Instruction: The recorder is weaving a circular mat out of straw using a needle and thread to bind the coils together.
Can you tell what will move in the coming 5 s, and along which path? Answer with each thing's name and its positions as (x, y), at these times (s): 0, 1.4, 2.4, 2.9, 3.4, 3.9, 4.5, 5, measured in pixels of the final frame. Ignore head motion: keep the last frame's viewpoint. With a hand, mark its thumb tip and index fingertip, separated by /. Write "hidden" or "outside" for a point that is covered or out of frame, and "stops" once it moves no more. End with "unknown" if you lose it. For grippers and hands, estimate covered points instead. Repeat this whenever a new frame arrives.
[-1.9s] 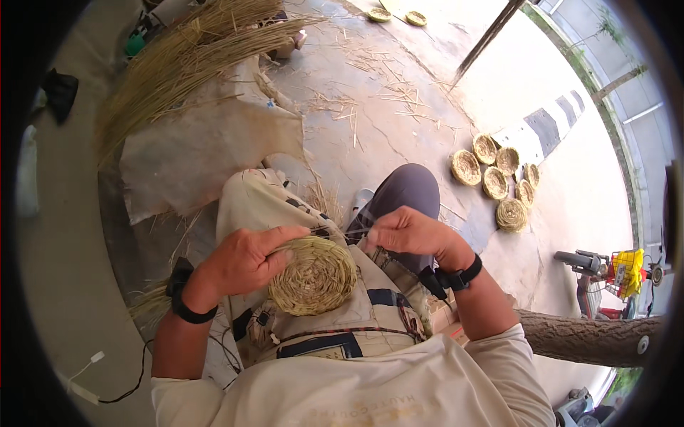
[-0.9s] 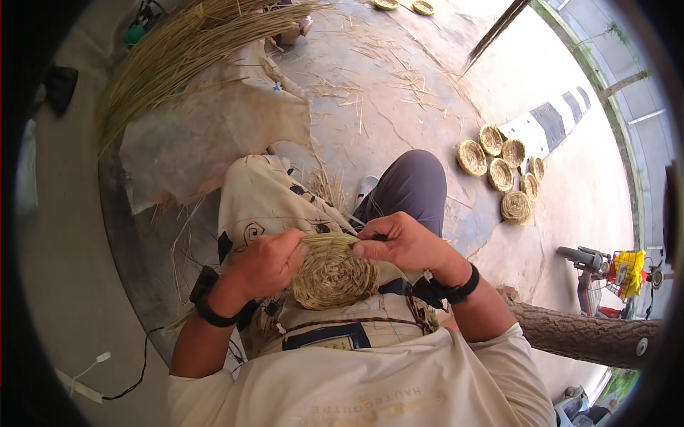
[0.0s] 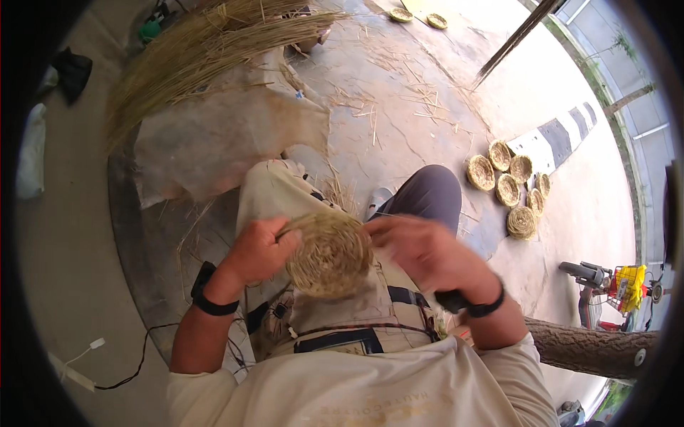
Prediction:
coiled straw mat: (329, 255) (186, 193) (312, 212) (318, 215) (340, 254) (258, 215) (144, 237) (328, 273)
metal needle with thread: hidden hidden (306, 243) (316, 246) hidden hidden hidden (312, 217)
left hand: (297, 234)/(288, 236) (158, 200)/(156, 208) (276, 223)/(271, 218) (282, 228)/(275, 220) (325, 256)/(317, 251) (231, 217)/(219, 212) (128, 236)/(122, 240) (298, 257)/(314, 226)
right hand: (390, 258)/(381, 252) (507, 218)/(496, 203) (316, 258)/(316, 247) (318, 254)/(323, 255) (322, 212)/(328, 211) (456, 255)/(434, 239) (611, 196)/(611, 192) (333, 230)/(316, 204)

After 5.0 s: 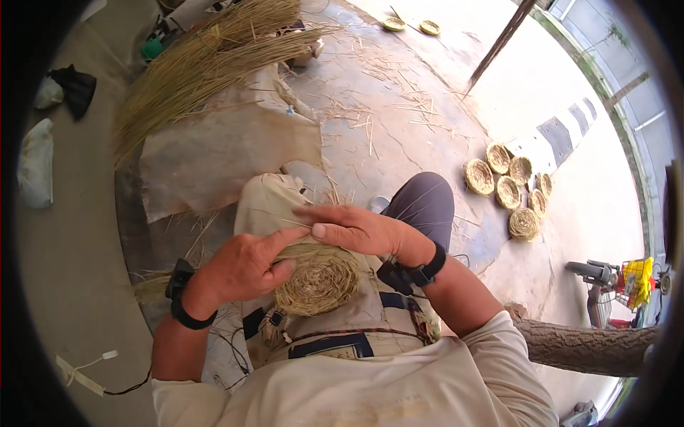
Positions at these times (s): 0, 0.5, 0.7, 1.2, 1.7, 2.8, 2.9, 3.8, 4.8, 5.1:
coiled straw mat: (317, 279) (332, 279) (330, 282) (336, 281) (329, 261) (181, 206) (191, 205) (304, 221) (324, 254) (321, 246)
metal needle with thread: (301, 224) (367, 162) (320, 235) (306, 279) (290, 331) hidden hidden (296, 256) (294, 196) (274, 190)
left hand: (288, 263)/(303, 233) (312, 260)/(324, 235) (309, 261)/(318, 240) (305, 260)/(304, 251) (299, 259)/(300, 249) (153, 214)/(153, 218) (163, 212)/(163, 215) (272, 233)/(264, 223) (307, 260)/(303, 247) (295, 257)/(293, 240)
right hand: (321, 237)/(305, 212) (361, 176)/(346, 198) (334, 236)/(341, 242) (347, 235)/(354, 244) (303, 325)/(290, 316) (544, 185)/(536, 178) (531, 187)/(521, 181) (305, 260)/(306, 256) (300, 213)/(313, 213) (301, 199)/(288, 189)

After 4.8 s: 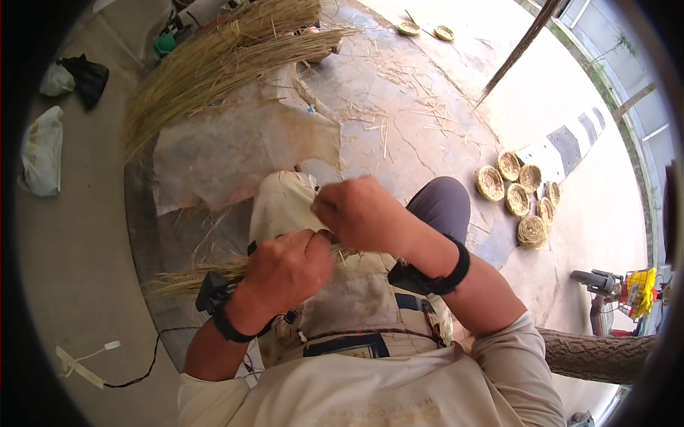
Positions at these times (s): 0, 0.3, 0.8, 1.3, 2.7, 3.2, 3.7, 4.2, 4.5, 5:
coiled straw mat: (342, 252) (339, 244) (166, 222) (177, 249) (342, 288) (352, 281) (338, 261) (253, 220) (233, 208) (315, 230)
metal needle with thread: (314, 193) (299, 186) hidden hidden (337, 230) (384, 153) (299, 330) (304, 302) (308, 284) (314, 254)
left hand: (324, 257)/(321, 245) (312, 254)/(312, 237) (150, 221)/(142, 221) (159, 243)/(155, 242) (305, 267)/(307, 254) (322, 259)/(324, 247) (311, 259)/(312, 250) (226, 217)/(224, 214) (206, 211)/(203, 208) (279, 232)/(275, 221)
right hand: (320, 210)/(333, 211) (326, 195)/(312, 186) (553, 166)/(550, 165) (587, 181)/(587, 175) (347, 263)/(356, 257) (386, 177)/(366, 184) (317, 322)/(305, 318) (552, 210)/(547, 190) (551, 212)/(544, 200) (325, 266)/(324, 257)

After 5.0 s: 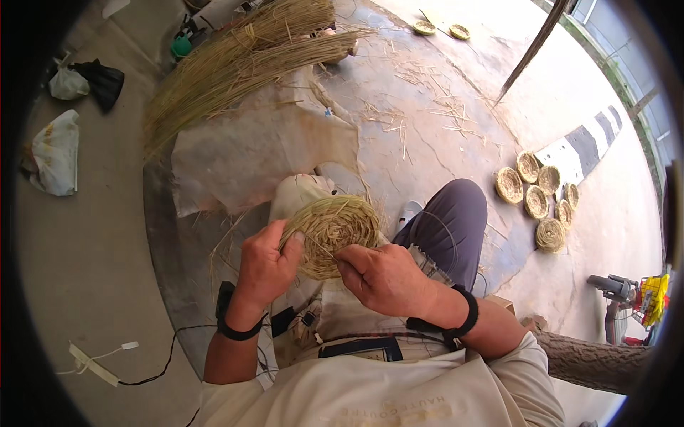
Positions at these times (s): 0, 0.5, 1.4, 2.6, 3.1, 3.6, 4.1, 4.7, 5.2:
coiled straw mat: (333, 233) (341, 231) (356, 265) (170, 236) (154, 251) (241, 245) (344, 281) (352, 281) (361, 288)
metal needle with thread: (332, 257) (332, 256) (335, 198) (614, 178) (582, 188) (508, 207) (364, 237) (352, 238) (342, 240)
left hand: (298, 235)/(295, 224) (305, 236)/(298, 225) (342, 259)/(340, 243) (150, 233)/(145, 234) (136, 250)/(135, 251) (214, 238)/(208, 235) (318, 265)/(327, 235) (328, 259)/(343, 238) (330, 267)/(340, 245)
right hand: (343, 269)/(342, 260) (342, 270)/(346, 269) (347, 221)/(358, 220) (616, 187)/(616, 188) unknown

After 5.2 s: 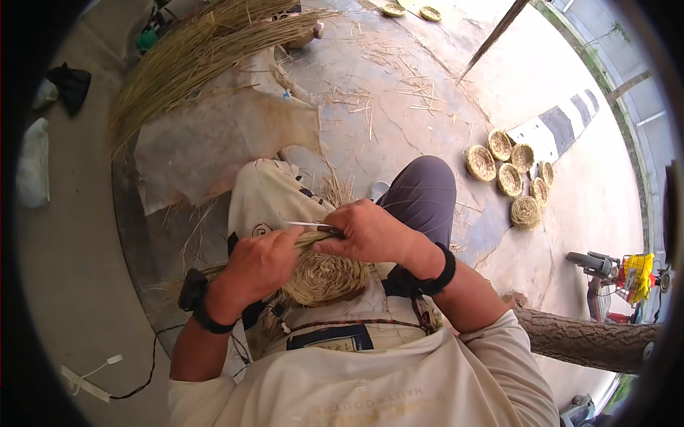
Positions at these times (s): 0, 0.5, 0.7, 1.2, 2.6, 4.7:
coiled straw mat: (326, 273) (337, 268) (335, 243) (330, 248) (171, 200) (278, 220)
metal needle with thread: (302, 224) (400, 153) (371, 201) (292, 322) hidden hidden
left hand: (293, 253)/(301, 229) (301, 251)/(302, 233) (296, 256)/(300, 237) (299, 249)/(297, 237) (144, 208)/(142, 215) (243, 215)/(231, 207)
right hand: (320, 241)/(338, 236) (369, 180)/(355, 194) (294, 300)/(291, 292) (312, 316)/(307, 310) (558, 191)/(554, 185) unknown

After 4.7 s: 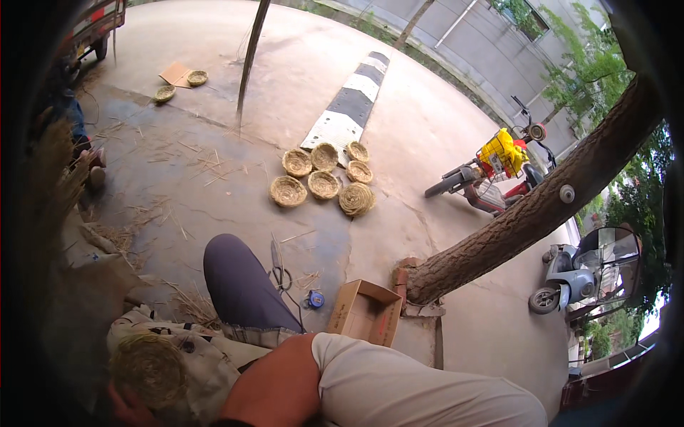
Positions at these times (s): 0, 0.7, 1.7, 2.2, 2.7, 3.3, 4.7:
coiled straw mat: (147, 369) (150, 385) (157, 357) (174, 374) (135, 376) hidden (190, 391)
metal needle with thread: hidden hidden hidden (113, 334) (99, 248) (391, 123) (160, 350)
left hand: (124, 381)/(117, 378) (123, 387)/(111, 380) (143, 383)/(127, 373) (158, 380)/(145, 368) (126, 389)/(112, 379) unknown

